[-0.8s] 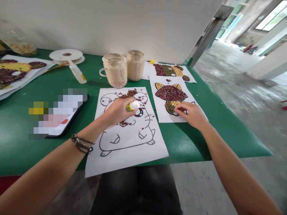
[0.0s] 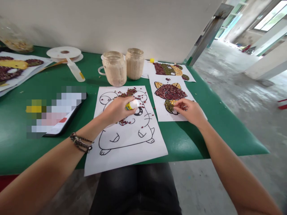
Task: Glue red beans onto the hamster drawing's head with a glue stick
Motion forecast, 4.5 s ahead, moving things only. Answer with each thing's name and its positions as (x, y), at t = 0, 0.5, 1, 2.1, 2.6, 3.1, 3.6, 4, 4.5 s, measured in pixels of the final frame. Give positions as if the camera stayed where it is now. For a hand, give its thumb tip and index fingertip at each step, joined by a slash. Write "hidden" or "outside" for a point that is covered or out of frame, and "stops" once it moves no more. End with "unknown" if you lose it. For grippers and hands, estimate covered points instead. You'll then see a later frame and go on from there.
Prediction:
white and yellow glue stick: (132, 105) (132, 105) (131, 105) (132, 106) (122, 95) (114, 89) (115, 89) (119, 92) (119, 92)
left hand: (137, 109)/(131, 110) (136, 109)/(133, 109) (136, 109)/(132, 109) (136, 109)/(131, 110) (130, 97)/(128, 99) (124, 90)/(121, 91) (125, 92)/(123, 92) (127, 93)/(125, 95) (127, 95)/(127, 93)
right hand: (174, 108)/(175, 108) (173, 108)/(175, 108) (174, 108)/(175, 109) (177, 107)/(176, 107) (173, 96)/(175, 105) (136, 95)/(134, 98) (133, 97)/(132, 100) (133, 92)/(134, 95) (128, 93)/(129, 96)

